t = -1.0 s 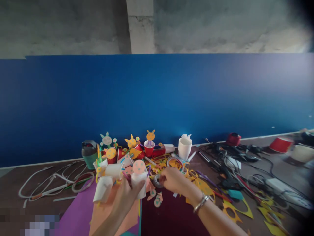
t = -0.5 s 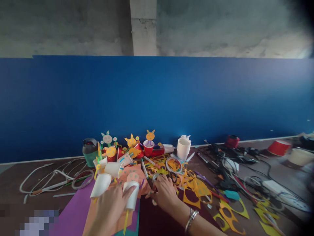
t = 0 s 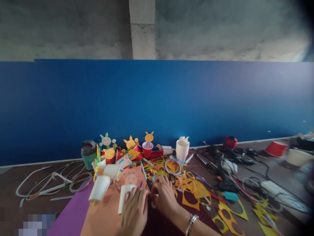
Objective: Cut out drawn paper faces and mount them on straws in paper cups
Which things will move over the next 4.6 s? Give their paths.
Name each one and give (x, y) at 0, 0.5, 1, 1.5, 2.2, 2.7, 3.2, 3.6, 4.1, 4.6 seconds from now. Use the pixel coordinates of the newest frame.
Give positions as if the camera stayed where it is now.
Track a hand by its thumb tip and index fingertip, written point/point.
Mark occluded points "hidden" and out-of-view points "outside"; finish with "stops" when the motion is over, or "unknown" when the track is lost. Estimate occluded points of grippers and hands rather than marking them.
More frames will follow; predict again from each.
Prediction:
thin white tape roll: (173, 167) (173, 167) (170, 166) (150, 162) (151, 160) (153, 160) (153, 161) (150, 163) (150, 164) (156, 160)
small round paper cutout: hidden hidden (146, 177) (147, 163) (148, 165) (148, 166) (148, 165) (148, 165) (148, 165) (144, 164)
left hand: (144, 198)/(150, 195) (144, 194)/(147, 186) (145, 175)/(146, 174) (149, 168)/(151, 158) (150, 169)/(147, 156) (149, 170)/(151, 160) (150, 171)/(150, 163) (150, 166)/(151, 168) (151, 166)/(152, 168) (147, 162)/(146, 167)
right hand: (153, 194)/(154, 195) (147, 192)/(148, 195) (175, 172)/(173, 173) (152, 169)/(151, 167) (154, 171)/(151, 169) (158, 175)/(151, 168) (157, 175)/(152, 171) (153, 168)/(153, 175) (155, 169)/(156, 176) (157, 164)/(160, 172)

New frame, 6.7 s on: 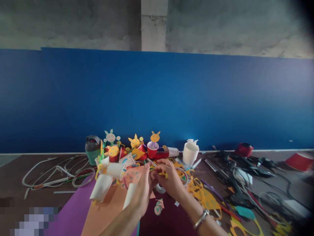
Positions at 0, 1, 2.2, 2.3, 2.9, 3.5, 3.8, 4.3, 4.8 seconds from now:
small round paper cutout: (151, 168) (157, 168) (155, 168) (156, 169) (156, 169) (157, 169) (155, 166) stops
left hand: (150, 165)/(156, 163) (158, 170)/(159, 175) (156, 170)/(157, 174) (156, 171)/(157, 175) (156, 172)/(157, 177) (157, 171)/(159, 177) (155, 168)/(156, 172) (155, 168)/(156, 169) (155, 167)/(156, 169)
right hand: (158, 173)/(155, 172) (159, 166)/(159, 172) (159, 169)/(155, 169) (159, 169)/(155, 171) (159, 170)/(157, 175) (160, 168)/(158, 174) (165, 165)/(166, 170) (162, 168)/(161, 171) (160, 165)/(160, 168)

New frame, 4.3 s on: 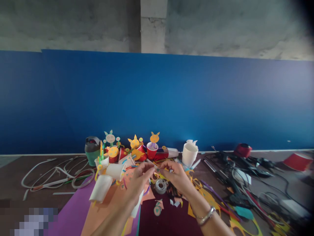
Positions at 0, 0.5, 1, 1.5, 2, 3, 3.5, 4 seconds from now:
white paper cup with pink face on a straw: (137, 205) (137, 205) (132, 202) (142, 174) (150, 173) (152, 173) (153, 172) hidden
small round paper cutout: (156, 167) (156, 167) (155, 175) (161, 164) (166, 162) (165, 160) (167, 161) (169, 160)
left hand: (154, 168)/(155, 169) (154, 168)/(155, 170) (138, 191)/(134, 170) (146, 175)/(132, 153) (155, 174)/(133, 150) (157, 175)/(133, 150) (158, 174)/(134, 151) unknown
right hand: (161, 169)/(161, 171) (159, 166)/(160, 169) (159, 180)/(155, 181) (161, 165)/(161, 165) (165, 160)/(166, 163) (166, 159)/(166, 155) (167, 159)/(166, 164) (168, 159)/(168, 166)

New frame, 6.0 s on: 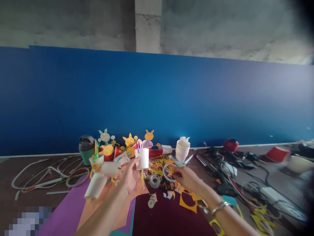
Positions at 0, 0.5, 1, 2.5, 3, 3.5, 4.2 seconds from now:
white paper cup with pink face on a straw: (142, 159) (134, 175) (137, 179) (138, 179) (139, 178) (139, 178) (146, 186)
left hand: (141, 159)/(142, 158) (133, 174)/(137, 170) (134, 175)/(140, 176) (140, 182)/(141, 174) (146, 182)/(137, 167) (139, 179)/(137, 168) (146, 189)/(146, 173)
right hand: (173, 176)/(172, 180) (145, 174)/(144, 173) (148, 164)/(148, 164) (167, 157)/(166, 160) (171, 173)/(172, 174) (173, 177)/(170, 177) (150, 168)/(151, 168)

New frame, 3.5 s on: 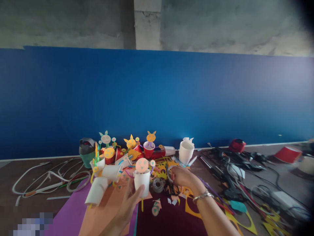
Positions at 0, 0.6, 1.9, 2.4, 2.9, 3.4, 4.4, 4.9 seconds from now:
white paper cup with pink face on a straw: (142, 183) (149, 193) (143, 182) (143, 187) (144, 193) stops
thin white tape roll: (174, 175) (174, 175) (174, 175) (174, 175) (168, 169) (164, 164) (157, 163) (157, 163)
small round paper cutout: (153, 163) hidden (155, 167) (155, 171) (155, 175) stops
small pink paper cutout: hidden hidden (154, 210) (153, 180) (148, 181) (154, 168) (152, 169) (152, 167)
left hand: (142, 185)/(139, 172) (149, 196)/(148, 178) (142, 182)/(137, 181) (143, 185)/(138, 192) (148, 190)/(148, 181) (156, 173)/(157, 168) (156, 172)/(155, 171) (154, 169)/(154, 171)
right hand: (177, 181)/(174, 181) (153, 173)/(154, 173) (158, 208)/(154, 205) (160, 182)/(155, 183) (168, 181)/(163, 178) (169, 172)/(167, 173) (161, 175)/(157, 176) (158, 169)/(157, 177)

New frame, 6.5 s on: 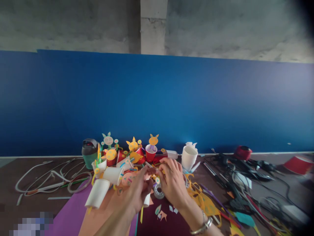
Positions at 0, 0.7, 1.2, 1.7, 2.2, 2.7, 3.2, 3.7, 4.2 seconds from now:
left hand: (150, 167)/(154, 170) (140, 165)/(149, 162) (143, 168)/(148, 161) (157, 173)/(157, 180) (156, 172)/(156, 177) (159, 175)/(157, 181) (154, 171)/(154, 176) (154, 174)/(156, 177) (154, 175)/(156, 178)
right hand: (161, 170)/(158, 172) (151, 187)/(147, 188) (149, 189)/(149, 188) (157, 175)/(157, 176) (158, 168)/(158, 173) (157, 169)/(159, 175) (158, 170)/(154, 170) (158, 172)/(157, 178) (159, 174)/(157, 178)

